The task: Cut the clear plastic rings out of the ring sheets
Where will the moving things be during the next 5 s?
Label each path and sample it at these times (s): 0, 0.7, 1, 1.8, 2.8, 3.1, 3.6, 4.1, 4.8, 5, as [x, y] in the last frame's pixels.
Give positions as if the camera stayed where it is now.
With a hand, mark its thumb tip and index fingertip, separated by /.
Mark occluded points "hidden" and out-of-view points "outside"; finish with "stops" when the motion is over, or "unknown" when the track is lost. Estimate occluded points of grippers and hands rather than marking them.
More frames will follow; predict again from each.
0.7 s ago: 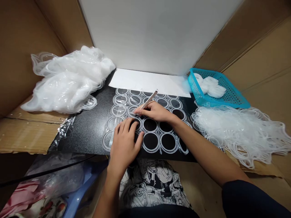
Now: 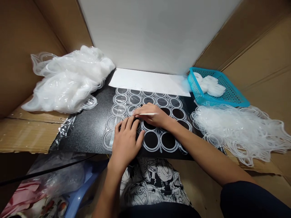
slim craft knife: [146, 114] [130, 96] [129, 101] [130, 101] [129, 109] [123, 103] [230, 67] outside [128, 89] [130, 91]
left hand: [142, 130]/[141, 121] [129, 130]/[130, 124] [123, 127]/[122, 121] [124, 127]/[124, 122] [125, 127]/[124, 120] [125, 128]/[124, 120] [123, 128]/[122, 122] [125, 130]/[124, 122] [124, 116]/[122, 107] [125, 116]/[122, 108]
right hand: [136, 116]/[132, 117] [119, 102]/[116, 104] [119, 111]/[117, 114] [119, 111]/[118, 113] [119, 114]/[116, 117] [119, 99]/[114, 100] [191, 82]/[189, 92] [281, 114]/[276, 120] [117, 97]/[119, 102] [120, 97]/[121, 102]

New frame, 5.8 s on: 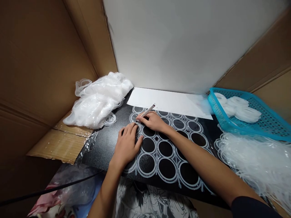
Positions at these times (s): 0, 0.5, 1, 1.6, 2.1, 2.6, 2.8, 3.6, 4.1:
slim craft knife: [147, 111] [143, 119] [152, 115] [162, 111] [160, 117] [171, 97] [187, 107] [180, 116] [177, 123]
left hand: [141, 136]/[139, 126] [141, 135]/[139, 125] [141, 135]/[139, 127] [154, 138]/[152, 131] [158, 138]/[155, 128] [158, 139]/[154, 129] [158, 139]/[155, 130] [174, 143]/[169, 134] [174, 147]/[170, 134]

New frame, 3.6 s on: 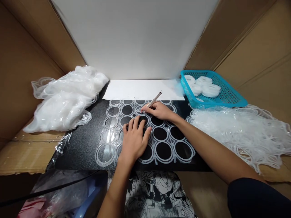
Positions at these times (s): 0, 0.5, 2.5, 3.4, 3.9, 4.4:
slim craft knife: [153, 101] [151, 108] [284, 112] [168, 100] [168, 103] [165, 101]
left hand: [149, 128]/[146, 120] [150, 131]/[147, 120] [149, 135]/[148, 125] [151, 123]/[149, 115] [164, 126]/[160, 118] [164, 126]/[161, 119]
right hand: [143, 109]/[141, 112] [143, 112]/[139, 115] [252, 118]/[260, 121] [157, 106]/[155, 110] [158, 107]/[156, 110] [161, 96]/[155, 95]

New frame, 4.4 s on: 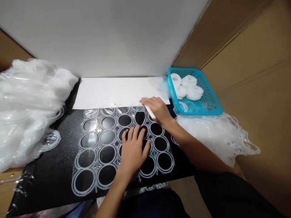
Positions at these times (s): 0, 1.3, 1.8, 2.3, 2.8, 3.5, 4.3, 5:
slim craft knife: [150, 111] [167, 130] [161, 117] [157, 99] [166, 103] [164, 105] [157, 114] [150, 102]
left hand: [148, 139]/[145, 130] [164, 140]/[159, 128] [162, 150]/[164, 140] [163, 150]/[162, 138] [163, 138]/[159, 125] [161, 137]/[157, 125] [162, 138]/[159, 126] [150, 133]/[147, 122]
right hand: [145, 106]/[138, 104] [159, 126]/[151, 123] [156, 117]/[151, 120] [155, 98]/[148, 94] [155, 108]/[151, 110] [154, 109]/[150, 112] [153, 112]/[147, 109] [140, 108]/[136, 111]

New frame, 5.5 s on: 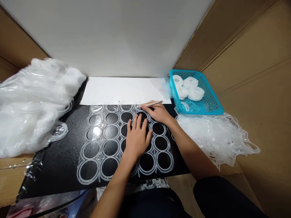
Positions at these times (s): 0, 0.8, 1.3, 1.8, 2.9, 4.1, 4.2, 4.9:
slim craft knife: [152, 104] [152, 105] [145, 90] [136, 101] [119, 99] [113, 96] [108, 88] [102, 102]
clear plastic ring sheet: [126, 137] [127, 137] [127, 136] [127, 137] [127, 138] [128, 135] [127, 136] [123, 142]
bunch of clear plastic cut-outs: hidden hidden [138, 92] [125, 106] [110, 102] [108, 97] [105, 91] [91, 108]
left hand: [151, 129]/[147, 119] [151, 129]/[147, 119] [152, 130]/[148, 119] [137, 130]/[134, 121] [132, 131]/[129, 119] [129, 133]/[124, 121] [128, 132]/[124, 121] [107, 131]/[105, 121]
right hand: [143, 106]/[139, 108] [143, 108]/[139, 110] [142, 87]/[137, 87] [127, 107]/[124, 110] [110, 104]/[107, 106] [109, 93]/[106, 94] [103, 88]/[102, 89] [93, 109]/[91, 111]

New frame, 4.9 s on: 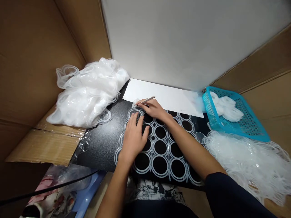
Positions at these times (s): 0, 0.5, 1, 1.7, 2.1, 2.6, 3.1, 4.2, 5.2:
slim craft knife: [147, 101] [148, 97] [150, 98] [148, 101] [140, 98] outside hidden [210, 157] [181, 100]
clear plastic ring sheet: [160, 140] [159, 141] [159, 141] [159, 141] [159, 141] [158, 137] [155, 135] [157, 139] [153, 119]
bunch of clear plastic cut-outs: [136, 104] [136, 105] [136, 105] [135, 106] [136, 95] [231, 119] hidden hidden hidden
left hand: [147, 127]/[144, 117] [144, 128]/[140, 117] [144, 128]/[139, 117] [144, 128]/[139, 117] [145, 128]/[139, 118] [144, 127]/[136, 117] [145, 127]/[136, 117] [129, 114]/[124, 107] [135, 87]/[130, 82]
right hand: [138, 104]/[134, 106] [138, 105]/[136, 108] [139, 106]/[136, 108] [139, 107]/[136, 109] [141, 97]/[136, 96] [246, 114]/[235, 113] unknown

